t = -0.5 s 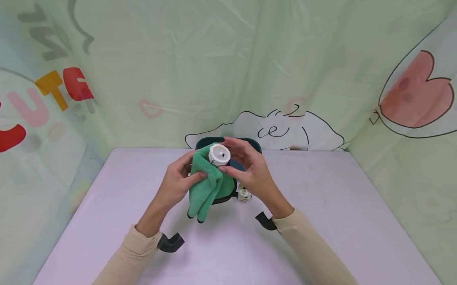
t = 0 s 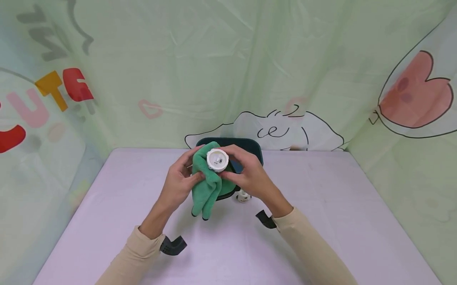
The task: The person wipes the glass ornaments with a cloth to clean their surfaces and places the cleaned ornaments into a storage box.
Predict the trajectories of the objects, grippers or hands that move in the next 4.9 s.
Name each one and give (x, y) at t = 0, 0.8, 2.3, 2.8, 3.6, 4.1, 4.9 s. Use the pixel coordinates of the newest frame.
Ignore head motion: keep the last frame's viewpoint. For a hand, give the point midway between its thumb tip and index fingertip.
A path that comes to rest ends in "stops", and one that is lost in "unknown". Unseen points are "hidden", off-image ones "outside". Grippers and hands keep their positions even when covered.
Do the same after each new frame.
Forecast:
green cleaning cloth: (209, 180) (198, 166) (205, 179) (203, 180) (198, 170) (202, 176) (204, 180)
left hand: (217, 160) (206, 151) (216, 167) (214, 164) (209, 159) (213, 164) (214, 170)

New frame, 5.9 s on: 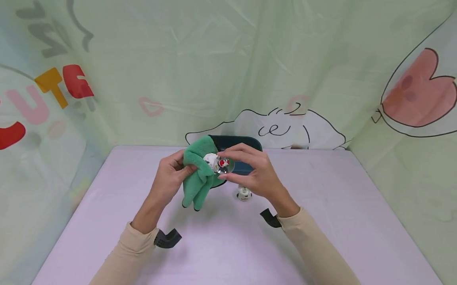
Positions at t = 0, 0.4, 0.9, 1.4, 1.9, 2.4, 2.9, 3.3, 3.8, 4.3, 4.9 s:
green cleaning cloth: (199, 171) (204, 176) (203, 175) (207, 178) (200, 186) (190, 190) (182, 193) (181, 192) (180, 192) (183, 191) (190, 187)
snow globe with red figure: (219, 164) (219, 159) (218, 157) (219, 156) (217, 145) (215, 144) (213, 146) (214, 150) (215, 155) stops
left hand: (210, 160) (215, 166) (213, 160) (215, 163) (209, 170) (200, 173) (192, 176) (189, 176) (189, 176) (192, 174) (200, 171)
right hand: (231, 167) (231, 162) (229, 163) (231, 158) (228, 144) (224, 143) (222, 144) (224, 148) (225, 152) (229, 149) (239, 159)

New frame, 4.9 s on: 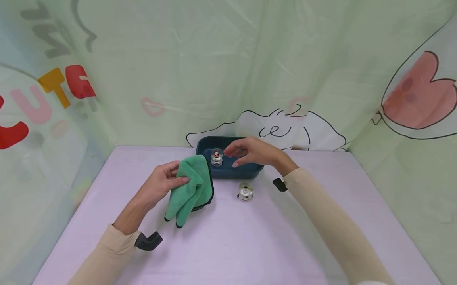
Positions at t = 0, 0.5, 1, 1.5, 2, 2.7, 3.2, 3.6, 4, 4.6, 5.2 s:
green cleaning cloth: (191, 188) (194, 186) (199, 186) (204, 183) (212, 176) (202, 177) (212, 179) (217, 176) stops
snow globe with white base: (245, 192) (245, 192) (245, 192) (245, 192) (245, 191) (246, 185) (239, 174) (234, 171) (231, 167) (226, 166) (228, 161)
left hand: (201, 172) (204, 171) (208, 171) (214, 169) (222, 163) (212, 164) (223, 168) (228, 163) (229, 163) (226, 160) (230, 164)
right hand: (240, 160) (254, 178) (260, 186) (256, 191) (254, 193) (253, 187) (249, 176) (245, 173) (242, 169) (239, 167) (243, 157)

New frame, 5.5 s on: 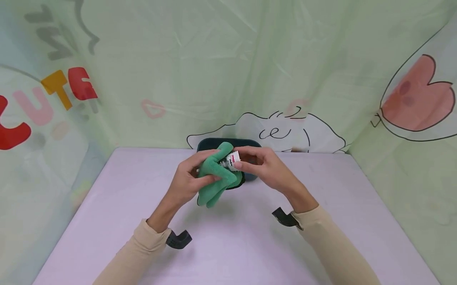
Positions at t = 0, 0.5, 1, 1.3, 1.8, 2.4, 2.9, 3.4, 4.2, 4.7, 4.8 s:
left hand: (230, 165) (224, 160) (224, 157) (225, 158) (227, 162) (227, 163) (222, 160) (220, 157) (223, 161) stops
right hand: (243, 159) (238, 165) (240, 165) (239, 166) (241, 161) (239, 163) (236, 167) (237, 166) (237, 162) (240, 158) (239, 158)

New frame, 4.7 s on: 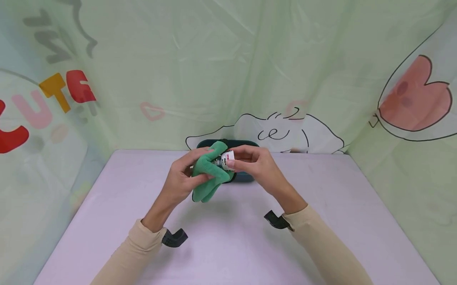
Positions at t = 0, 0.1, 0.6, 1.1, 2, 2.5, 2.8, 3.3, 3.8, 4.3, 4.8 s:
right hand: (238, 160) (238, 159) (234, 163) (232, 168) (234, 164) (237, 161) (237, 162) (235, 166) stops

